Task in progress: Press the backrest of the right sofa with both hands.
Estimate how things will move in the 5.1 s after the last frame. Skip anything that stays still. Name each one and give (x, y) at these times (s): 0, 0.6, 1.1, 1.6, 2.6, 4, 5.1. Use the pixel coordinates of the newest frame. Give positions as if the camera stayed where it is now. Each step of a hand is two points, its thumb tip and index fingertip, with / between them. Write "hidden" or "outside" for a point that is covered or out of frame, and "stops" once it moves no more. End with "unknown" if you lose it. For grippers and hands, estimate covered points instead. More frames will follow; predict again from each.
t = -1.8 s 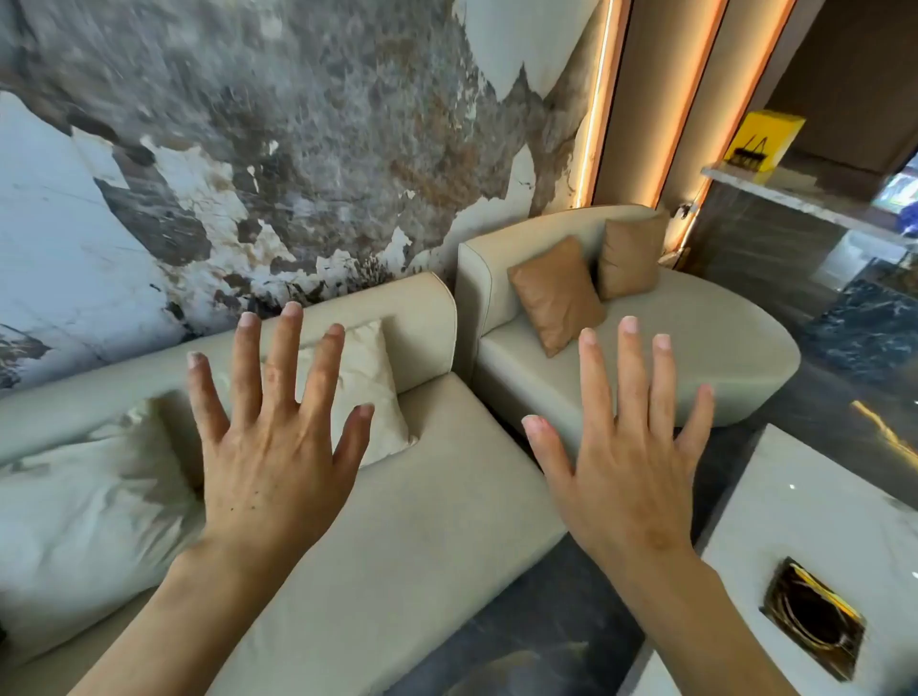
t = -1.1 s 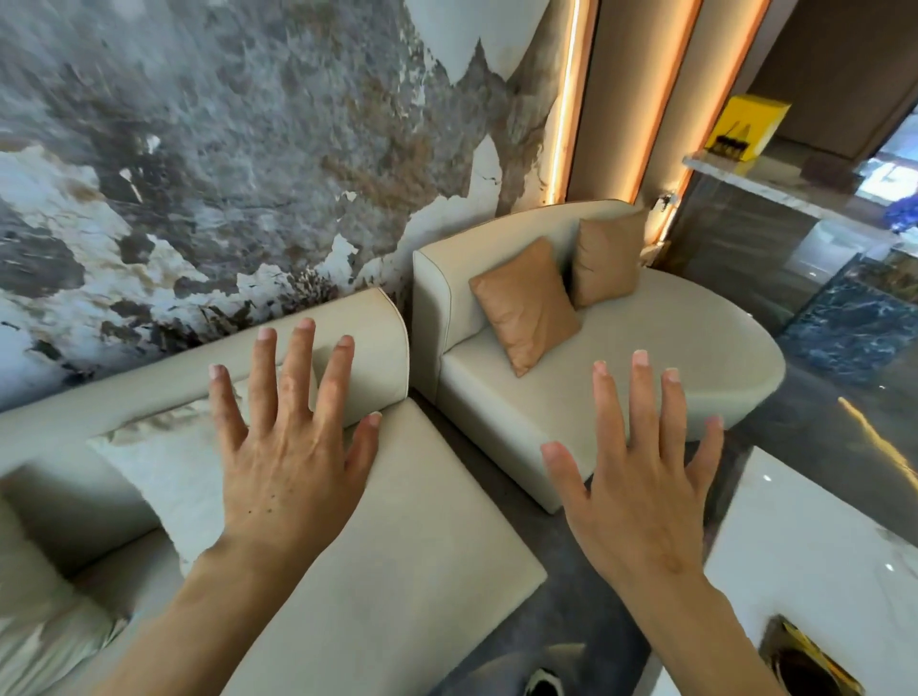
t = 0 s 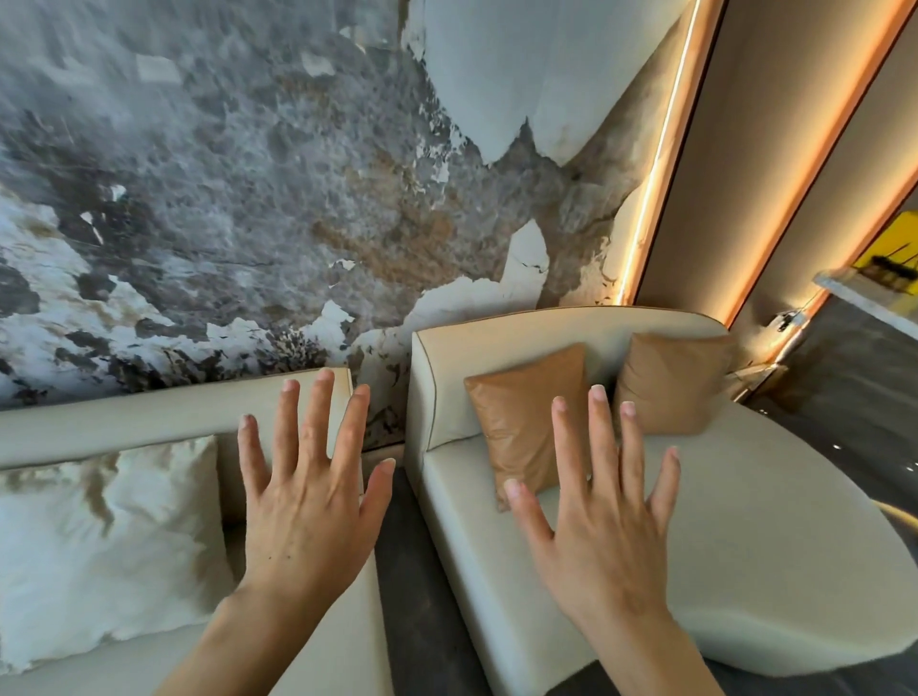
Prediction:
beige rounded chaise sofa: (674, 488) (674, 488) (674, 488) (674, 488) (534, 370) (544, 483) (544, 483)
left hand: (381, 466)/(349, 397) (567, 376)/(530, 330) (516, 339)/(483, 307) (473, 351)/(452, 328) (458, 363)/(436, 344) (455, 347)/(435, 329) (468, 328)/(425, 273)
right hand: (518, 482)/(567, 403) (657, 362)/(672, 310) (578, 330)/(588, 287) (512, 334)/(520, 307) (478, 363)/(483, 340) (485, 347)/(491, 323) (567, 286)/(582, 228)

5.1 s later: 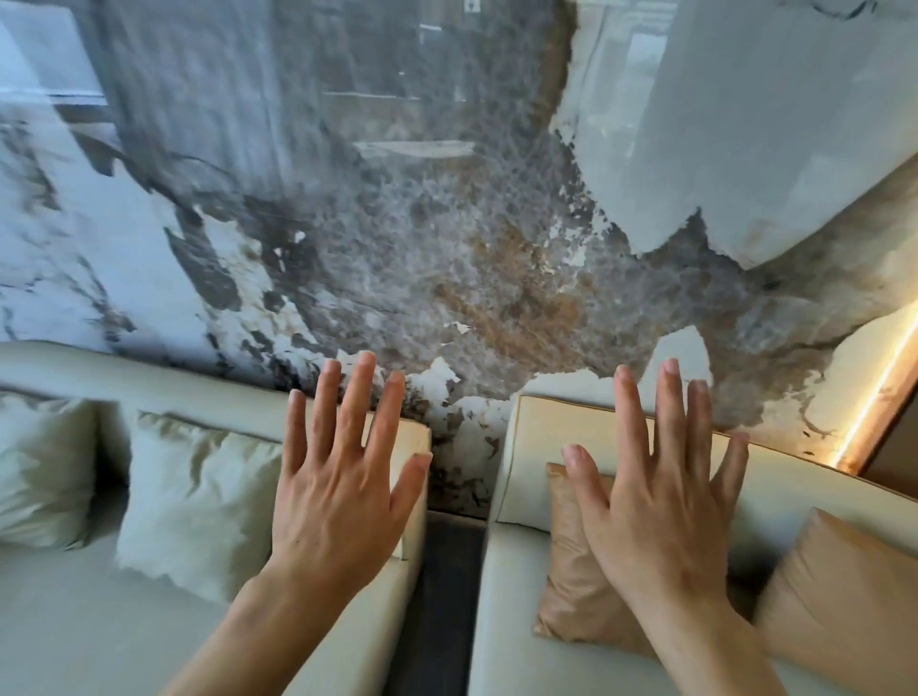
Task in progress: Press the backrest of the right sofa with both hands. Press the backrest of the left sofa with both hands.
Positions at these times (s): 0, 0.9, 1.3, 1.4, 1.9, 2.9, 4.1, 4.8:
long beige sofa with curved armrest: (108, 560) (108, 560) (108, 560) (108, 560) (108, 560) (353, 520) (369, 495) (376, 489)
left hand: (409, 456)/(378, 375) (114, 420)/(117, 369) (192, 434)/(192, 390) (202, 437)/(201, 394) (214, 438)/(215, 400) (276, 452)/(281, 427) (302, 421)/(304, 398) (310, 410)/(311, 389)
right hand: (568, 446)/(621, 372) (220, 432)/(271, 385) (265, 442)/(301, 403) (271, 447)/(305, 408) (262, 448)/(297, 414) (317, 470)/(338, 438) (340, 434)/(356, 404) (347, 422)/(361, 393)

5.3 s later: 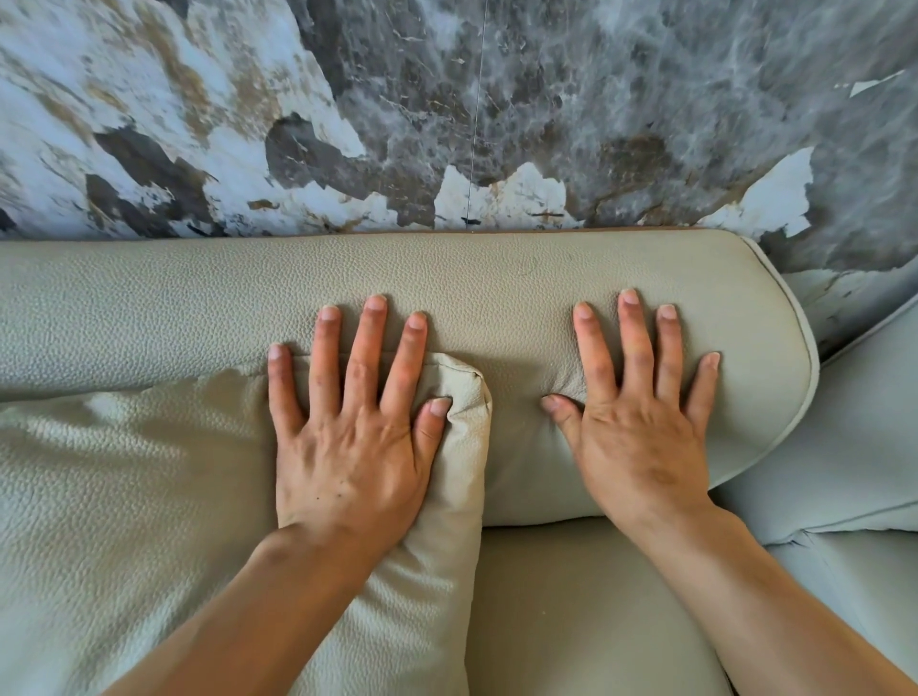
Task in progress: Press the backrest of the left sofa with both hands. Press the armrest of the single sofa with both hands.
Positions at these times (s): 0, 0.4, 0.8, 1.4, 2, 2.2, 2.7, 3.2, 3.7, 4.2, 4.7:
long beige sofa with curved armrest: (509, 481) (495, 480) outside stops
left hand: (435, 398)/(409, 315) (445, 392)/(407, 304) (322, 457)/(218, 206) unknown
right hand: (548, 398)/(590, 304) (551, 404)/(596, 306) (680, 485)/(727, 321) unknown

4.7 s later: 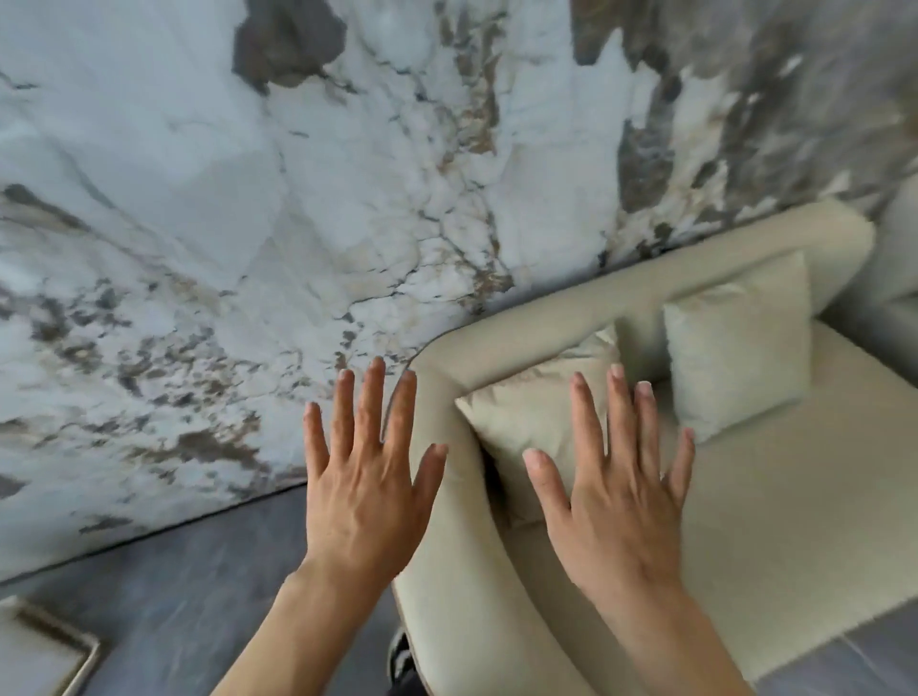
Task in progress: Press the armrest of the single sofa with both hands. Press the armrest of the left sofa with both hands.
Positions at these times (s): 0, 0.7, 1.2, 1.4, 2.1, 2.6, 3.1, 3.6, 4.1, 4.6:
long beige sofa with curved armrest: (703, 481) (703, 481) (703, 481) (703, 481) (703, 481) (703, 481) (640, 485) (647, 482) (665, 471) (690, 454)
left hand: (442, 442)/(409, 376) (310, 346)/(326, 300) (321, 353)/(350, 309) (320, 369)/(353, 328) (343, 431)/(376, 406) (406, 460)/(433, 441) (414, 466)/(438, 453) (419, 460)/(443, 449) (441, 444)/(464, 436) (477, 426)/(498, 418)
right hand: (543, 448)/(592, 380) (336, 365)/(403, 330) (351, 388)/(422, 375) (328, 389)/(393, 386) (339, 451)/(388, 462) (408, 501)/(449, 514) (419, 505)/(455, 518) (425, 503)/(460, 515) (448, 486)/(482, 498) (486, 465)/(517, 478)

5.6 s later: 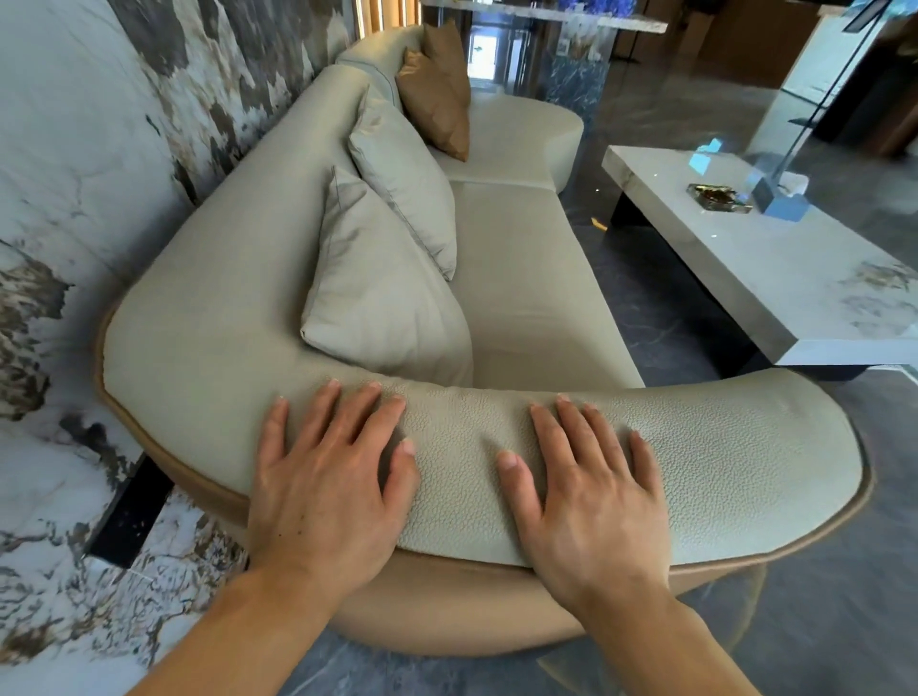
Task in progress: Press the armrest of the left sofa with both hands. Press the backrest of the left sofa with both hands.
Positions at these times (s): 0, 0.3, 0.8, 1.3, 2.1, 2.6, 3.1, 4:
long beige sofa with curved armrest: (480, 309) (479, 276) (479, 276) (479, 276) (479, 276) (479, 276) (479, 276) (260, 250)
left hand: (396, 447)/(387, 409) (379, 440)/(359, 378) unknown
right hand: (509, 459)/(537, 409) (536, 436)/(583, 364) unknown

